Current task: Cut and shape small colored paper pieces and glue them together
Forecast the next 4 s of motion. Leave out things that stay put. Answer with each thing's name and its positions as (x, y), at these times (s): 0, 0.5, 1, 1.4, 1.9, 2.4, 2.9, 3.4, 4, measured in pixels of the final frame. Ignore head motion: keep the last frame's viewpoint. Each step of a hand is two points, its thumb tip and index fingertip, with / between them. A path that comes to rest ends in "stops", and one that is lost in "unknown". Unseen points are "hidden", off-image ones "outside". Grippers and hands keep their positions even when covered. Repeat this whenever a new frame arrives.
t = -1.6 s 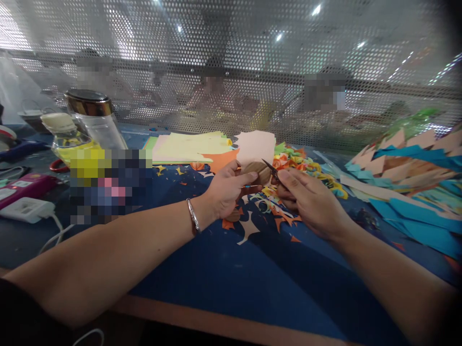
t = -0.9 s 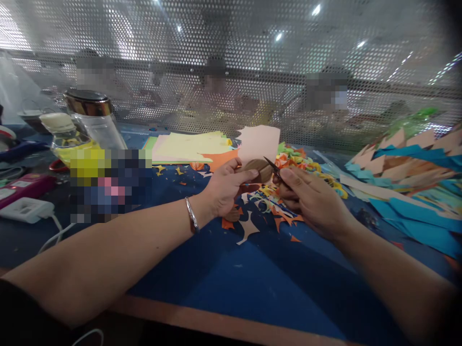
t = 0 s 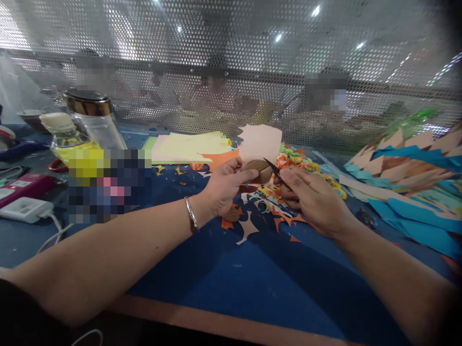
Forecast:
round brown cardboard template: (258, 172) (255, 171) (255, 171) (254, 170) (253, 172) (254, 172) (253, 172) (252, 173) (246, 171)
pale pink paper sheet: (261, 142) (262, 149) (267, 140) (271, 139) (277, 137) (281, 138) (285, 139) (288, 142) (262, 148)
left hand: (263, 170)/(257, 165) (259, 168)/(252, 163) (261, 169)/(248, 157) (261, 169)/(247, 155) (260, 172)/(247, 155) (258, 173)/(246, 155) (257, 174)/(246, 154) (256, 177)/(248, 156) (250, 174)/(240, 155)
right hand: (280, 170)/(291, 187) (278, 170)/(291, 188) (279, 168)/(294, 189) (278, 170)/(290, 190) (278, 171)/(288, 190) (278, 172)/(290, 191) (276, 173)/(289, 192) (275, 174)/(285, 193) (264, 180)/(277, 191)

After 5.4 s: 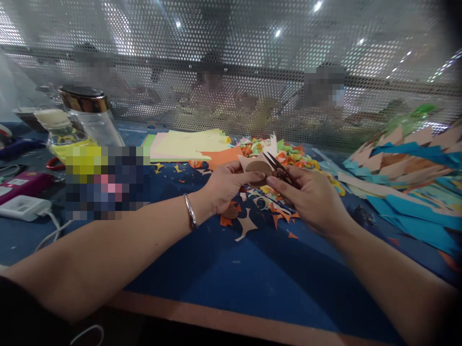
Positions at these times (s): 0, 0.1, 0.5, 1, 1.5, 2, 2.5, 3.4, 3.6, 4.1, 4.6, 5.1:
round brown cardboard template: (258, 172) (256, 170) (249, 165) (252, 168) (257, 173) (258, 172) (257, 173) stops
pale pink paper sheet: (266, 154) (272, 152) (261, 150) (274, 147) (290, 148) (286, 147) (280, 149) (295, 152) (301, 153) stops
left hand: (268, 174)/(260, 169) (264, 172)/(257, 168) (257, 166)/(250, 162) (262, 169)/(255, 164) (269, 175)/(261, 171) (268, 175)/(261, 172) (267, 176)/(260, 173) stops
right hand: (262, 179)/(273, 187) (270, 170)/(271, 183) (274, 167)/(270, 184) (274, 166)/(271, 186) (275, 166)/(273, 186) (277, 167)/(275, 187) (275, 168)/(276, 188) stops

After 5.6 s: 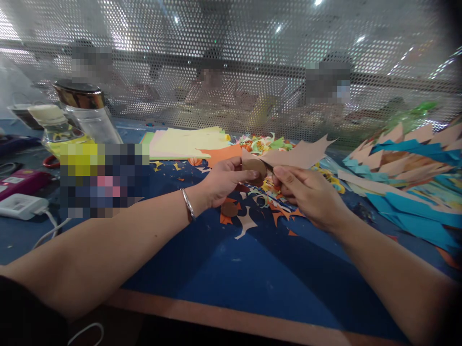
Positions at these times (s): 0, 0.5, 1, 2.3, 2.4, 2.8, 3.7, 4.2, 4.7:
pale pink paper sheet: (301, 154) (299, 157) (288, 158) (271, 167) (271, 170) stops

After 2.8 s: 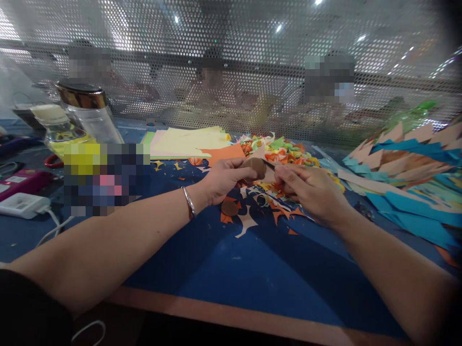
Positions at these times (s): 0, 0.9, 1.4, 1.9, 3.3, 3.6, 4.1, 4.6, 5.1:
left hand: (260, 174)/(260, 172) (260, 175)/(258, 170) (259, 175)/(259, 171) (260, 174)/(258, 172) (254, 174)/(257, 173) (252, 175)/(255, 175) (250, 177)/(251, 177) (247, 179)/(253, 177) (247, 181)/(252, 178)
right hand: (276, 167)/(281, 188) (276, 167)/(280, 187) (278, 166)/(280, 187) (278, 165)/(283, 187) (277, 168)/(284, 188) (277, 167)/(285, 189) (273, 170)/(282, 190) (270, 170)/(268, 186) (268, 172)/(279, 191)

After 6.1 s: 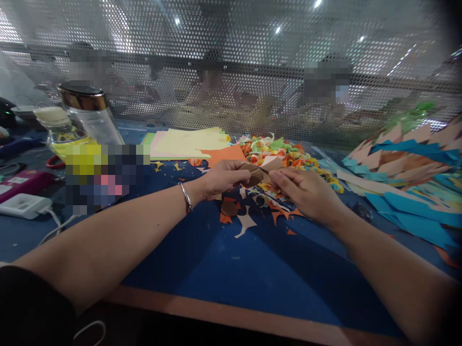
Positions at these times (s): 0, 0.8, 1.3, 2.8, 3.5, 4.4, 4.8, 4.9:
small dark scissors: (266, 172) (272, 167) (273, 163) (278, 169) (280, 159) (273, 166) stops
round brown cardboard template: (251, 175) (253, 177) (260, 187) (255, 172) (245, 163) (258, 171) stops
pale pink paper sheet: (271, 167) (269, 174) (273, 175) (260, 160) (263, 194) stops
left hand: (248, 182)/(253, 179) (251, 186)/(257, 184) (256, 197)/(265, 193) (263, 165)/(258, 168) (253, 159)/(251, 160) (270, 169)/(265, 173) stops
right hand: (267, 172)/(280, 193) (271, 168)/(272, 186) (265, 177)/(268, 177) (263, 177)/(264, 175) (283, 157)/(278, 175) (277, 166)/(278, 185) stops

